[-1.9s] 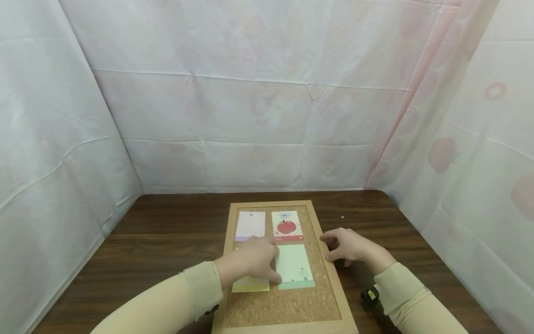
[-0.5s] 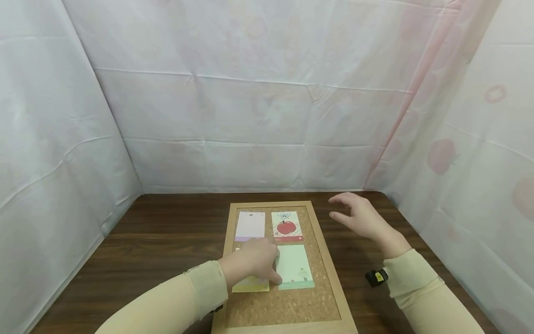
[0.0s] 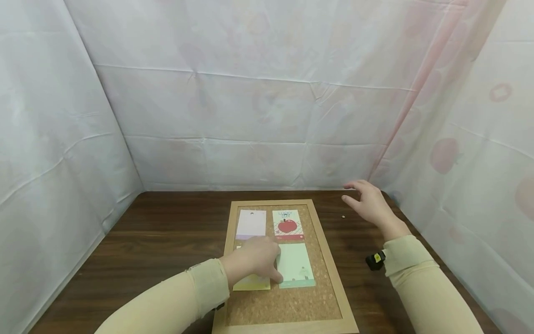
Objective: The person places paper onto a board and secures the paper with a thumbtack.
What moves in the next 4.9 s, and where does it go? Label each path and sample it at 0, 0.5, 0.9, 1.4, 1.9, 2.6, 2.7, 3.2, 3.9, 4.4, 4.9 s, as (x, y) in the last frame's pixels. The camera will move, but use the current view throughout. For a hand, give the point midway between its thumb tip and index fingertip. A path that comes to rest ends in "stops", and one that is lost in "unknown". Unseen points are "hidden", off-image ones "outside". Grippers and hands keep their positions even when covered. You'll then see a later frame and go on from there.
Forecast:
small metal thumbtack: (343, 216) (343, 216) (343, 216) (344, 218) (343, 220) hidden hidden hidden (339, 228) stops
right hand: (343, 193) (345, 205) (344, 211) (345, 219) (344, 223) (345, 223) (346, 221) (344, 224) (340, 232) (342, 220) (348, 214)

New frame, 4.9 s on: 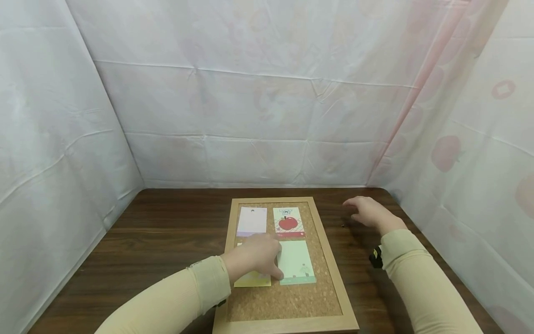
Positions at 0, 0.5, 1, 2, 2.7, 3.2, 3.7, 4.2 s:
small metal thumbtack: (343, 225) (343, 225) (343, 225) (342, 226) (343, 227) (338, 222) (332, 209) (324, 205)
right hand: (348, 212) (347, 218) (343, 226) (343, 229) (346, 230) (339, 224) (332, 212) (327, 209)

